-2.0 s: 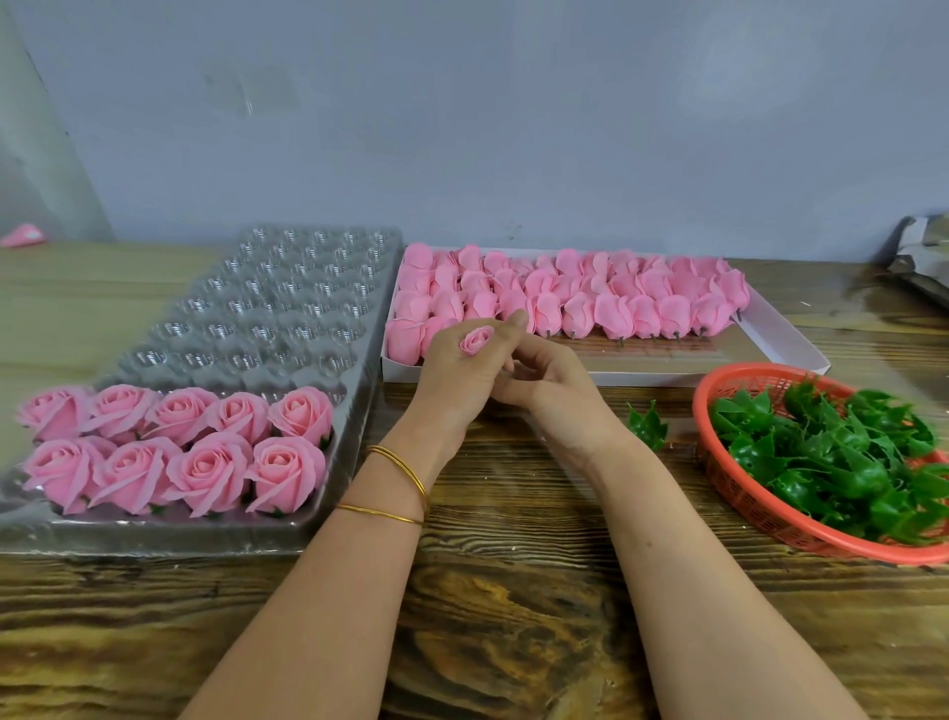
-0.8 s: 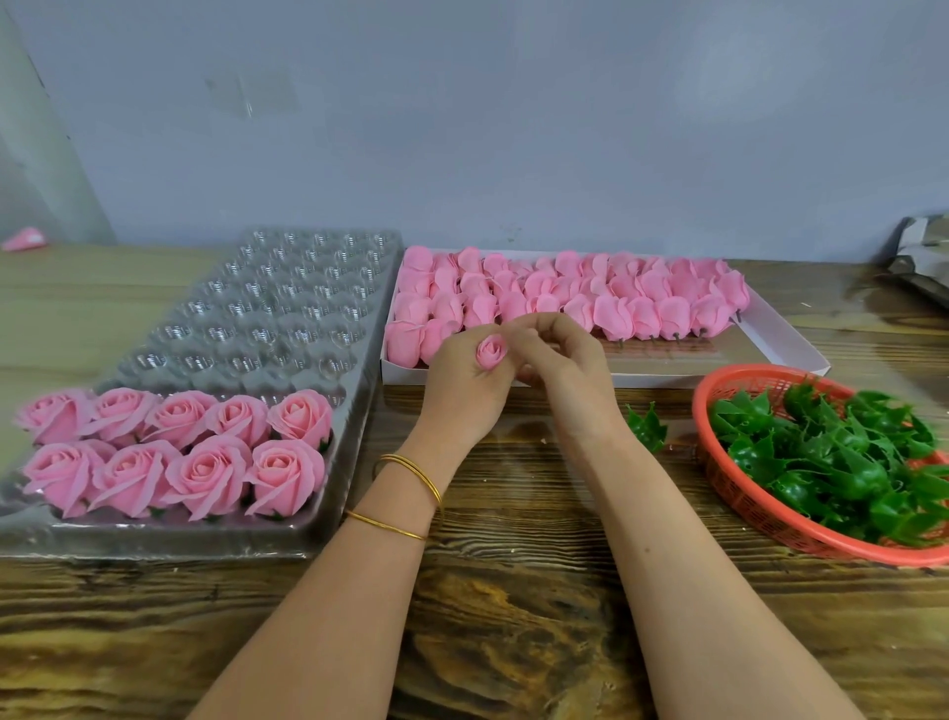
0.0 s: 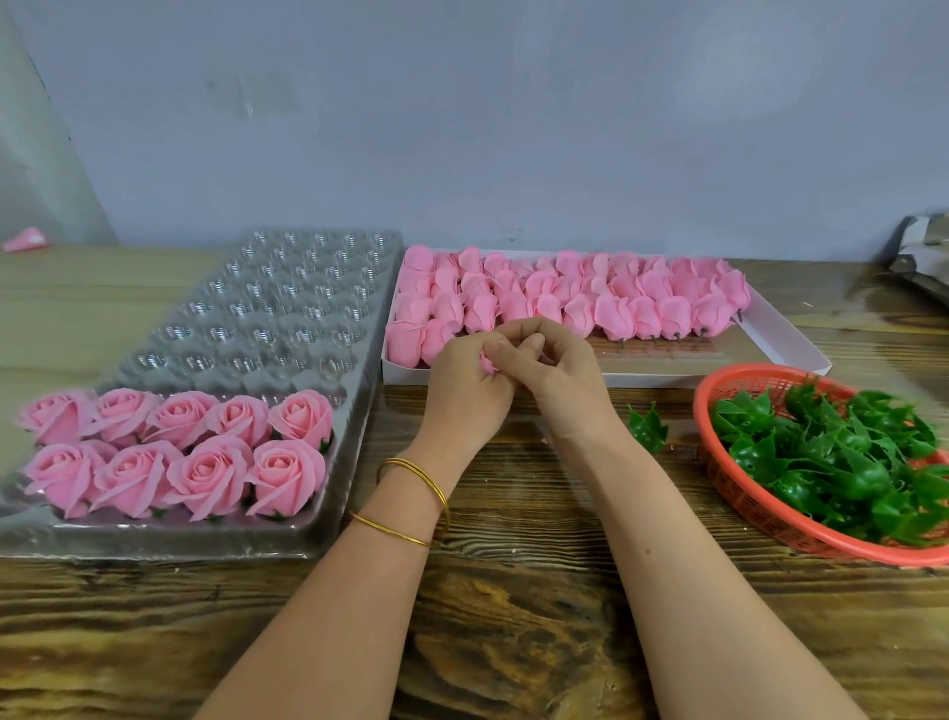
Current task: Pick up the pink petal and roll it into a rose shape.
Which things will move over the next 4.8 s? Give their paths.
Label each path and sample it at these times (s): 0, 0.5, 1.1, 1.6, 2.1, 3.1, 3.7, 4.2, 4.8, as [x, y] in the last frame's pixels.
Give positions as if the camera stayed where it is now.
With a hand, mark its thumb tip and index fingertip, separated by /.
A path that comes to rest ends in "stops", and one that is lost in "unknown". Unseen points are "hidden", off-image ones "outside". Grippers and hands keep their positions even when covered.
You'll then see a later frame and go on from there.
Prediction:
pink rose bud: [488, 361] [472, 340] [472, 341] [473, 341] [470, 339] [473, 338] [474, 339] [486, 350] [488, 361]
left hand: [536, 336]/[549, 347] [514, 308]/[516, 342] [525, 315]/[521, 348] [514, 301]/[516, 347] [518, 311]/[510, 359] [523, 307]/[520, 348] [521, 315]/[528, 340] [524, 325]/[536, 345] [535, 335]/[550, 347]
right hand: [488, 350]/[492, 345] [483, 393]/[483, 354] [479, 381]/[470, 353] [472, 390]/[479, 352] [473, 383]/[463, 352] [478, 389]/[474, 346] [479, 382]/[468, 343] [503, 330]/[499, 332] [487, 343]/[495, 334]

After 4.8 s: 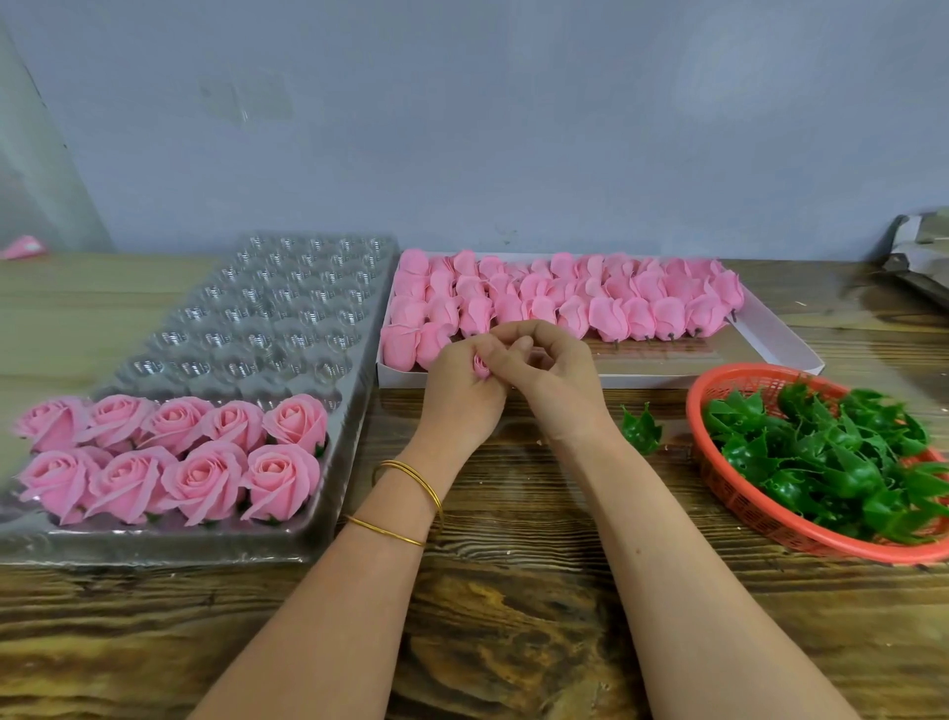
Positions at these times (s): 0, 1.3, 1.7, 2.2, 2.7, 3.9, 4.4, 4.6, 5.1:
pink rose bud: [482, 364] [466, 344] [467, 344] [468, 343] [479, 352] [484, 361] [469, 346] stops
left hand: [529, 338]/[544, 350] [514, 315]/[507, 361] [502, 306]/[501, 360] [511, 317]/[520, 341] [503, 330]/[505, 363] [521, 335]/[524, 366] [501, 314]/[501, 356] [511, 308]/[517, 341] [512, 318]/[512, 355]
right hand: [480, 346]/[489, 337] [472, 389]/[461, 360] [470, 390]/[475, 355] [476, 380]/[462, 345] [499, 334]/[499, 346] [480, 359]/[489, 350] [500, 383]/[493, 354] [474, 394]/[482, 354] [478, 387]/[464, 356]

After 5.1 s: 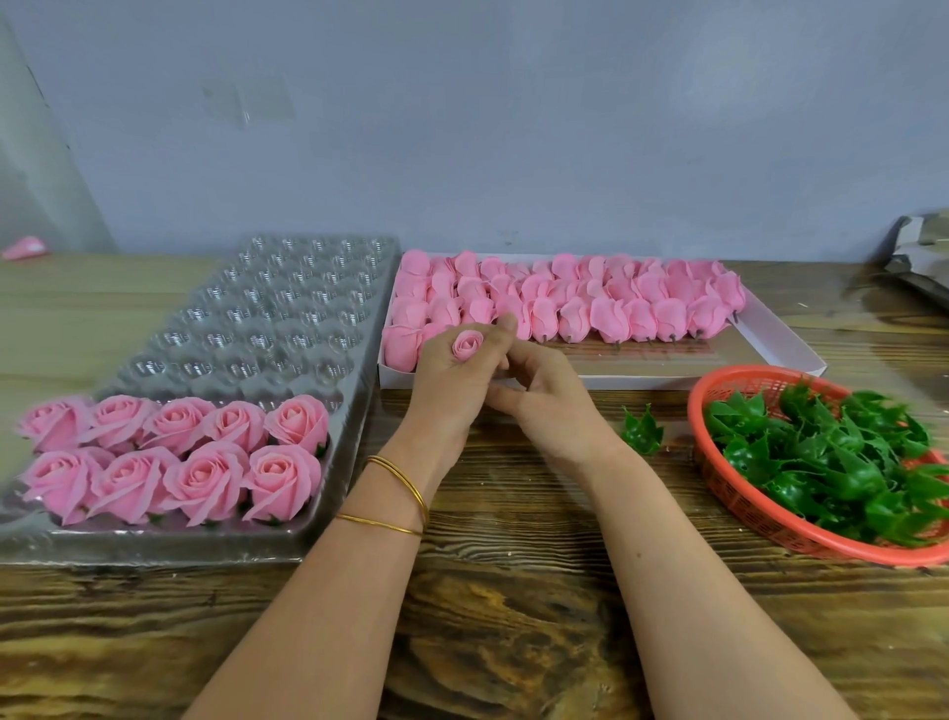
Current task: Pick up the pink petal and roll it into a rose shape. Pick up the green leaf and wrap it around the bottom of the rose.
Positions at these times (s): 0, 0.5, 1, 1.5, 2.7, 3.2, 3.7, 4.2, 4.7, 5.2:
pink rose bud: [467, 346] [470, 347] [467, 344] [470, 343] [469, 344] [484, 360] [482, 364] [477, 351] stops
left hand: [513, 319]/[513, 356] [503, 304]/[507, 354] [508, 311]/[512, 347] [511, 315]/[520, 343] [507, 318]/[516, 345] [524, 335]/[541, 346] [522, 337]/[536, 339] [504, 329]/[484, 375] stops
right hand: [479, 388]/[466, 357] [474, 391]/[479, 360] [475, 390]/[461, 357] [474, 390]/[466, 347] [485, 388]/[475, 357] [489, 346]/[492, 339] [483, 350]/[487, 345] [579, 359]/[570, 346] [585, 428]/[579, 396] [582, 430]/[566, 401]

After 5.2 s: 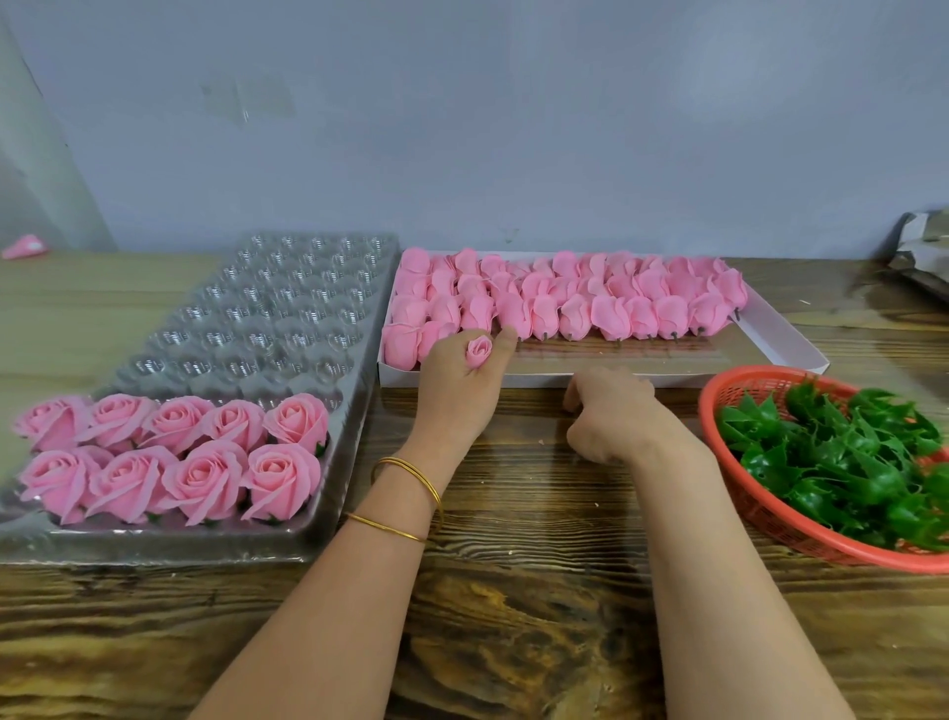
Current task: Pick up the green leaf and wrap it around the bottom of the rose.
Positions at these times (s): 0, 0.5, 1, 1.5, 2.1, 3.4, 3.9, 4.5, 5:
pink rose bud: [479, 350] [473, 349] [449, 348] [461, 348] stops
green plastic leaf base: hidden [540, 401] [510, 388] [494, 388] [486, 380] [493, 366] [489, 369] stops
left hand: [506, 325]/[484, 379] [499, 319]/[484, 374] [457, 291]/[477, 348] [473, 293]/[487, 345] [479, 298]/[487, 350] [484, 300]/[503, 357] [480, 296]/[513, 335] [477, 292]/[519, 324] [487, 299]/[523, 335]
right hand: [583, 429]/[567, 399] [545, 415]/[533, 376] [500, 415]/[499, 355] [484, 408]/[485, 340] [471, 398]/[478, 337] [481, 380]/[485, 361] [492, 389]/[486, 354] [494, 377]/[477, 356] [481, 381]/[482, 346]

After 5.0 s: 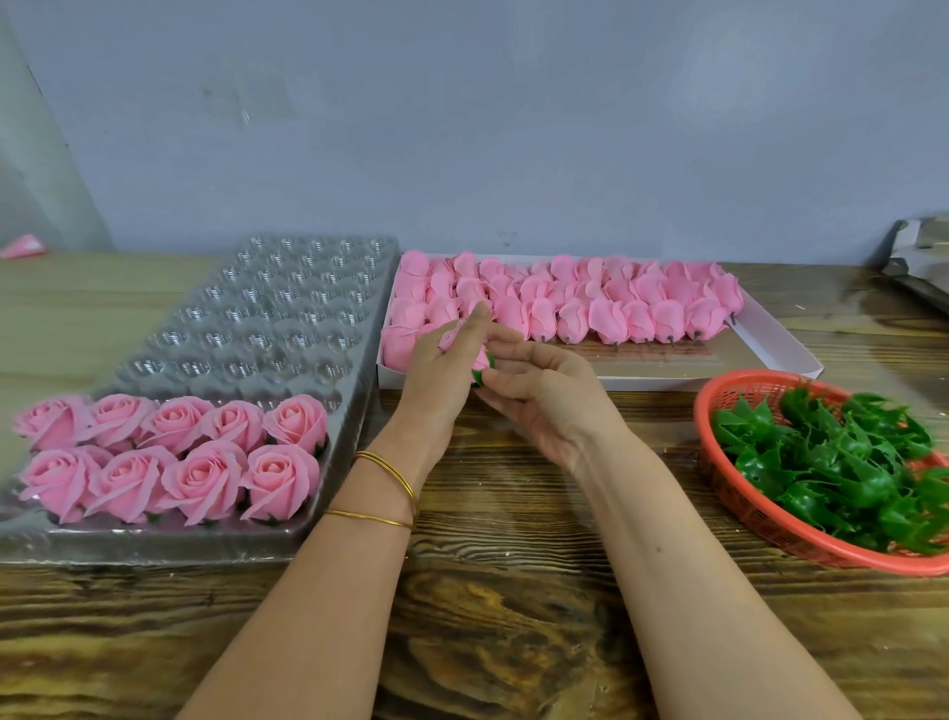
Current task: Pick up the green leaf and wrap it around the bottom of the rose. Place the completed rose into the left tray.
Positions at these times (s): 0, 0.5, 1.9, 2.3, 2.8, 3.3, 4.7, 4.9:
left hand: [486, 302]/[521, 338] [479, 302]/[497, 355] [492, 307]/[522, 336] [493, 307]/[522, 341] [497, 307]/[530, 340] [506, 313]/[536, 336] [512, 328]/[512, 336] [507, 330]/[501, 358]
right hand: [480, 383]/[480, 348] [486, 379]/[470, 353] [479, 382]/[472, 354] [476, 378]/[465, 354] [472, 378]/[465, 354] [470, 387]/[461, 353] [491, 377]/[472, 337] [503, 347]/[504, 328]

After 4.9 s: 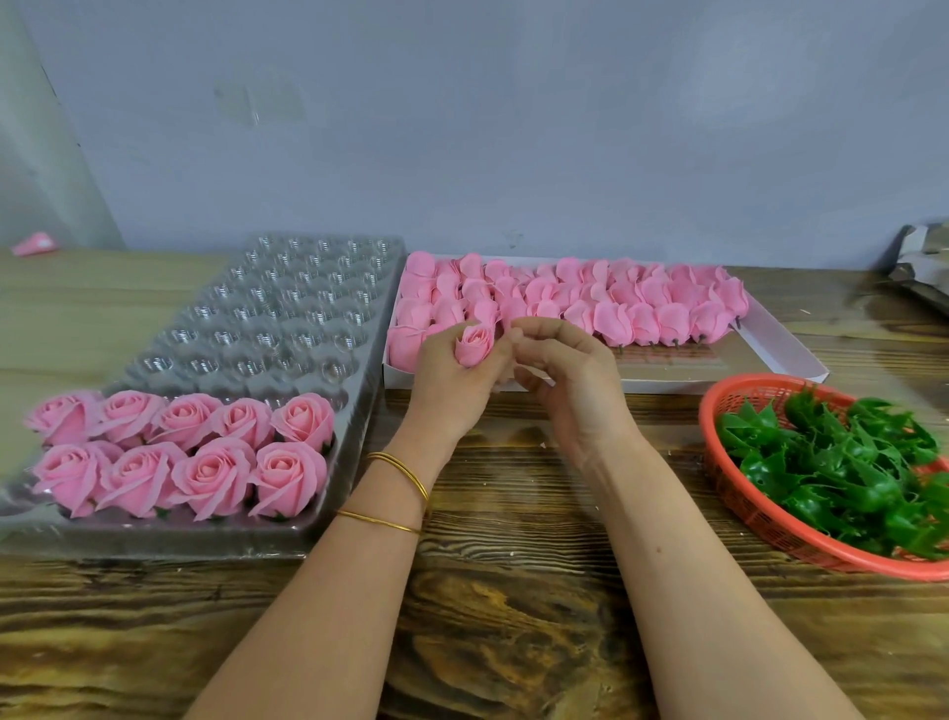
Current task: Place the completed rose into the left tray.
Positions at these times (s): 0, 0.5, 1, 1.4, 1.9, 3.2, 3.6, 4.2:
pink rose bud: [474, 346] [503, 367] [494, 369] [497, 355] [488, 350] [514, 382] [513, 370] [497, 363]
left hand: [513, 331]/[507, 359] [534, 359]/[533, 365] [512, 359]/[518, 385] [522, 351]/[521, 374] [534, 370]/[533, 371] [558, 440]/[529, 409] [546, 434]/[531, 406] [542, 400]/[546, 378]
right hand: [510, 348]/[510, 329] [506, 337]/[508, 345] [484, 341]/[477, 352] [470, 347]/[473, 322] [460, 360]/[468, 334] [490, 361]/[469, 359] [482, 379]/[465, 361] [503, 346]/[490, 318]

